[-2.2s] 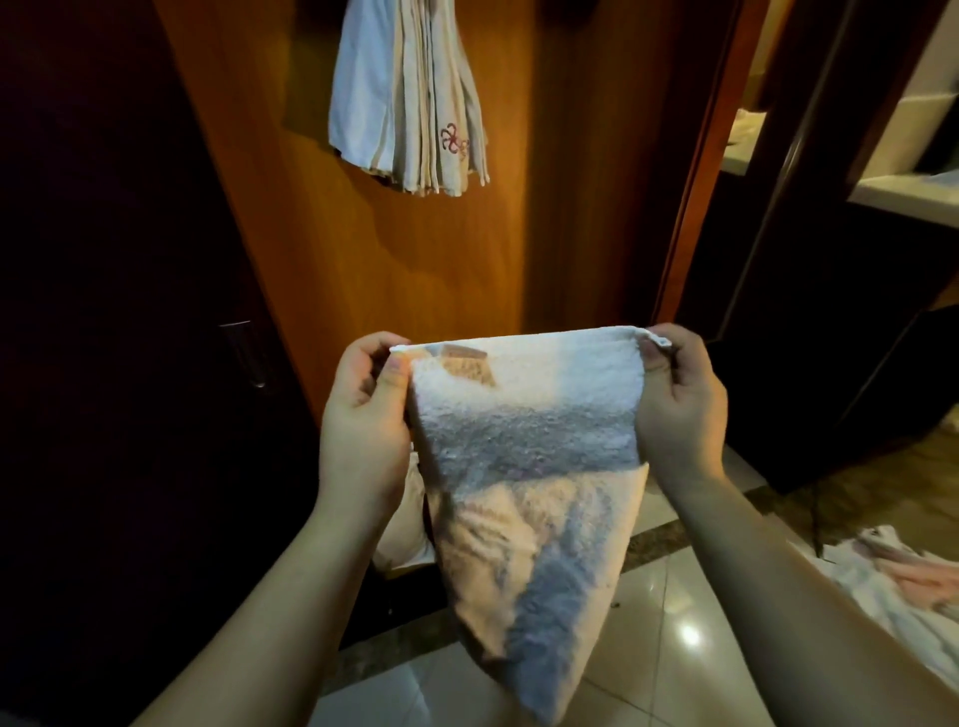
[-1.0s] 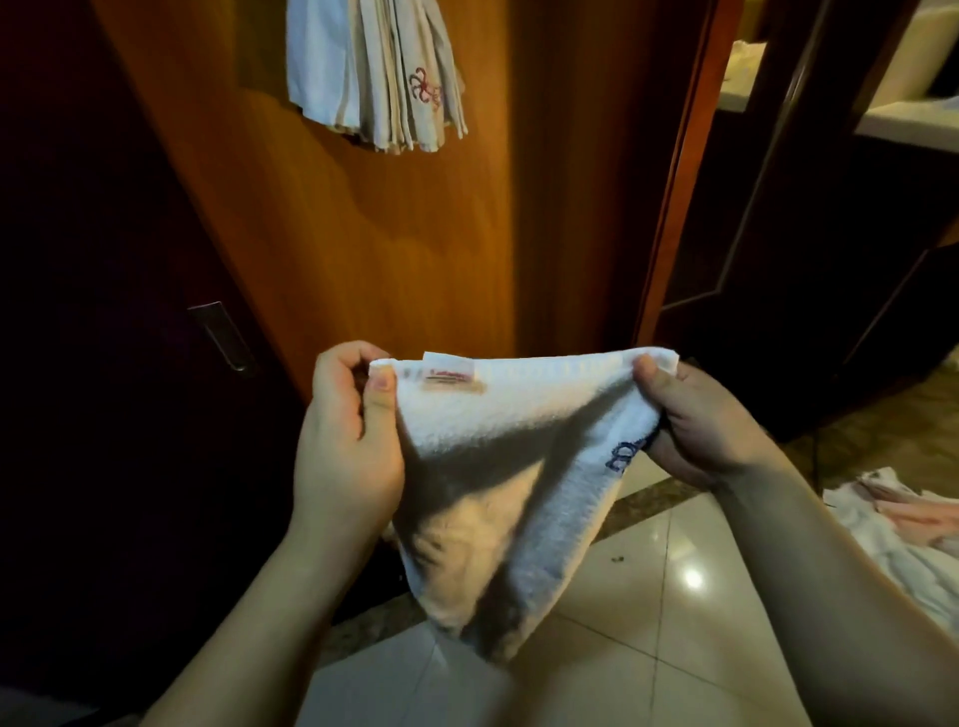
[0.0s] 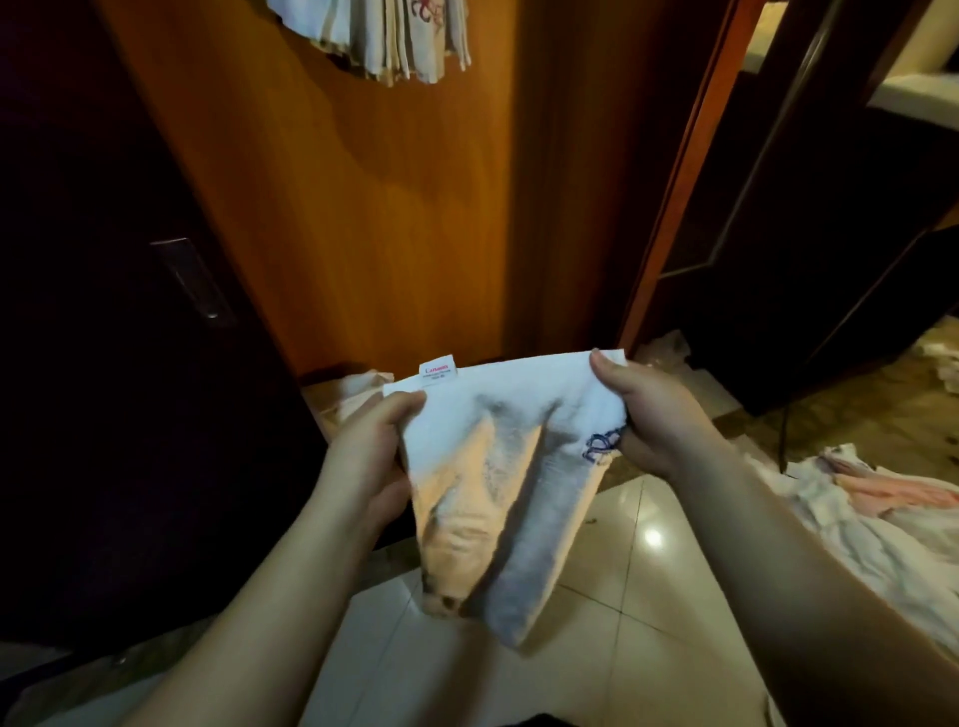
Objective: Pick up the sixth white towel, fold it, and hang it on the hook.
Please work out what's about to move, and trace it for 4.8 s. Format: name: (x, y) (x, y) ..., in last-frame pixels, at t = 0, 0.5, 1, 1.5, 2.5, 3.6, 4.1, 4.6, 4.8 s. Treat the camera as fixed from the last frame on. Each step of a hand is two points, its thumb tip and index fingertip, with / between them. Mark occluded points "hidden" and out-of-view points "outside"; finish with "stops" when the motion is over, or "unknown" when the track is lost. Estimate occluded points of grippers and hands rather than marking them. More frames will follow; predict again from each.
white towel with purple flower logo: (502, 480) (493, 475) (501, 481) (501, 449) (520, 404) (475, 350) (480, 345) (499, 349) (495, 380)
left hand: (425, 397)/(427, 381) (452, 412)/(445, 407) (502, 417)/(508, 403) (466, 379)/(547, 371) (490, 249)/(523, 246) (450, 77)/(476, 67) (438, 48)/(449, 32) (412, 28)/(435, 44) (426, 82)/(414, 101)
right hand: (586, 358)/(565, 371) (524, 397)/(499, 380) (516, 387)/(494, 358) (535, 354)/(513, 315) (609, 149)/(506, 208) (504, 304)/(521, 299) (534, 301)/(531, 305) (530, 321)/(514, 287) (519, 431)/(482, 405)

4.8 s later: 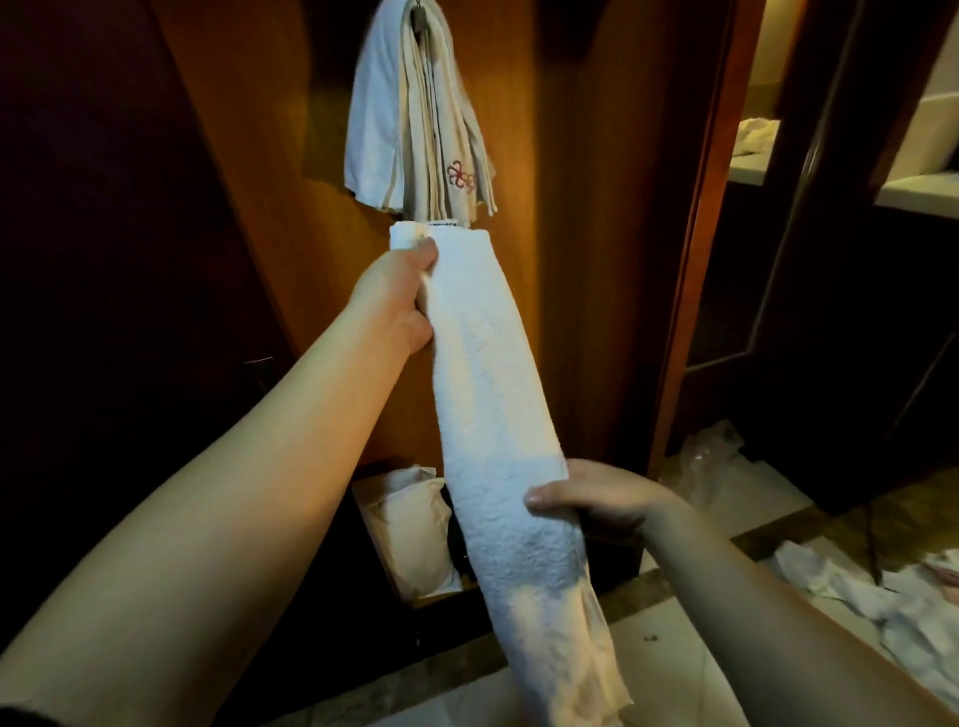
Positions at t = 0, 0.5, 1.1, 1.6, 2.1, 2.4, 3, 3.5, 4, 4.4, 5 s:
white towel with purple flower logo: (506, 472) (504, 495) (536, 437) (542, 335) (555, 328) (558, 339) (588, 321) (585, 340) (527, 378) (518, 385) (532, 375)
left hand: (449, 252)/(442, 262) (446, 269)/(428, 277) (452, 325)/(465, 352) (544, 396)/(520, 368) (524, 396)/(516, 414) (557, 424)/(546, 429) (470, 444)/(468, 435) (353, 432)/(355, 417) (327, 435)/(337, 410) (330, 445)/(331, 415) (349, 433)/(349, 449)
right hand: (523, 516)/(498, 495) (520, 527)/(484, 500) (555, 344)/(521, 355) (547, 289)/(531, 304) (547, 279)/(545, 314) (542, 292)/(545, 316) (608, 264)/(593, 303) (679, 278)/(672, 280) (648, 311)/(649, 309) (647, 322)/(641, 324) (673, 310)/(641, 307)

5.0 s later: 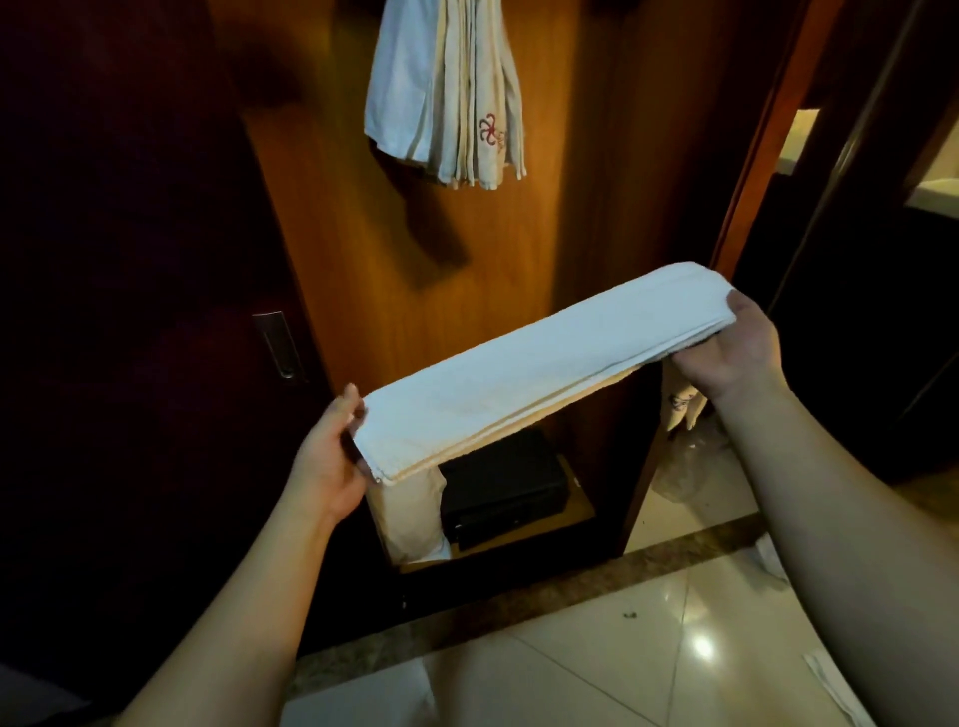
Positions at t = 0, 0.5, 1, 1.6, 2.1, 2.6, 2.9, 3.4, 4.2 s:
white towel with purple flower logo: (569, 352) (622, 276) (653, 200) (702, 173) (640, 139) outside outside outside outside
left hand: (369, 399)/(370, 416) (475, 501)/(474, 478) (659, 305)/(657, 323) (599, 221)/(623, 219) (540, 163)/(557, 157) outside/(456, 8) outside outside outside
right hand: (725, 295)/(687, 289) (697, 216)/(647, 227) (654, 149)/(623, 176) (716, 144)/(693, 168) (692, 140)/(678, 154) outside/(596, 27) outside outside outside

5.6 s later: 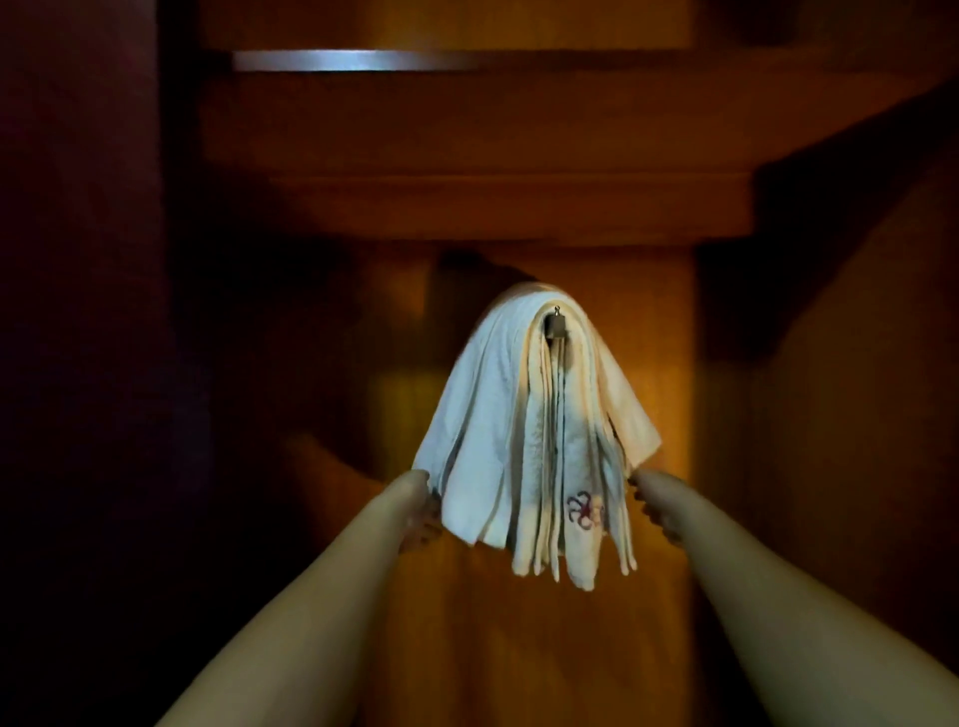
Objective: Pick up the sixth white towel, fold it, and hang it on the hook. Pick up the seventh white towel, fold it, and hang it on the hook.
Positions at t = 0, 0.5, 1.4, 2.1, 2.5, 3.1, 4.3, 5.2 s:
white towel with purple flower logo: (542, 337) (607, 393) stops
left hand: (432, 475)/(446, 503) (501, 696)/(478, 693) unknown
right hand: (625, 470)/(627, 479) outside unknown

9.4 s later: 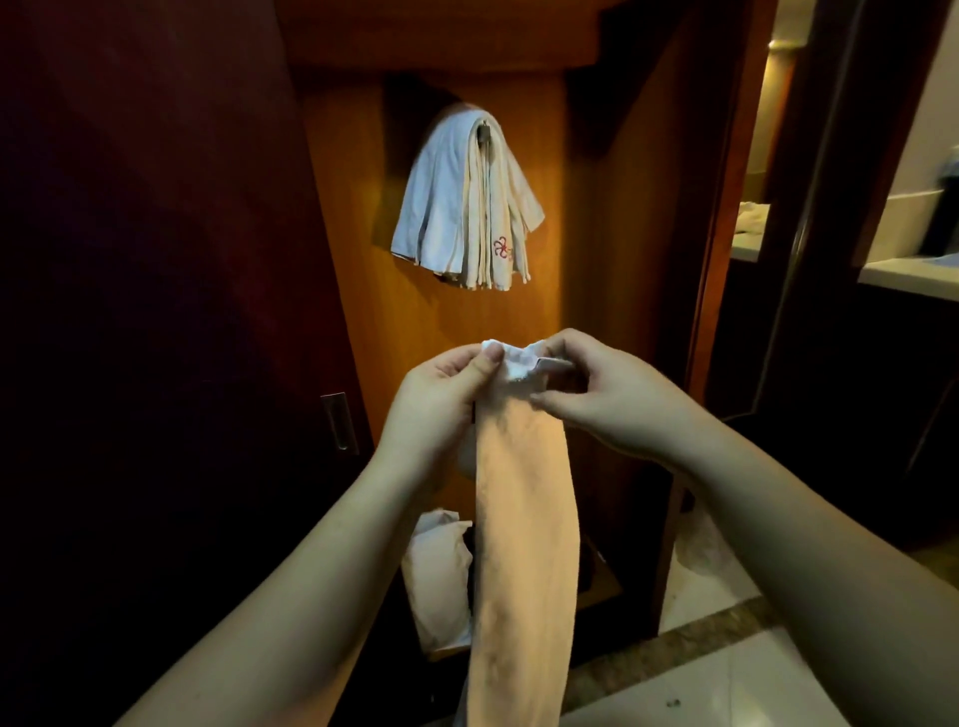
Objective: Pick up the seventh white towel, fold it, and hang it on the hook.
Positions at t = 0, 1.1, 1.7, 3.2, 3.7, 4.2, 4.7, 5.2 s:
white towel with red flower logo: (524, 540) (485, 518) (555, 518) (523, 578) (546, 608) (533, 581) (528, 561) (549, 557)
left hand: (497, 344)/(521, 358) (399, 353)/(420, 360) (437, 353)/(463, 351) (426, 432)/(455, 443) (497, 480)/(519, 466) (501, 470)/(542, 456) (450, 438)/(476, 454) (529, 433)/(524, 403)
right hand: (523, 394)/(526, 371) (582, 388)/(589, 387) (657, 326)/(660, 305) (584, 432)/(568, 448) (547, 468)/(523, 477) (549, 450)/(504, 453) (558, 401)/(523, 429) (547, 342)/(522, 379)

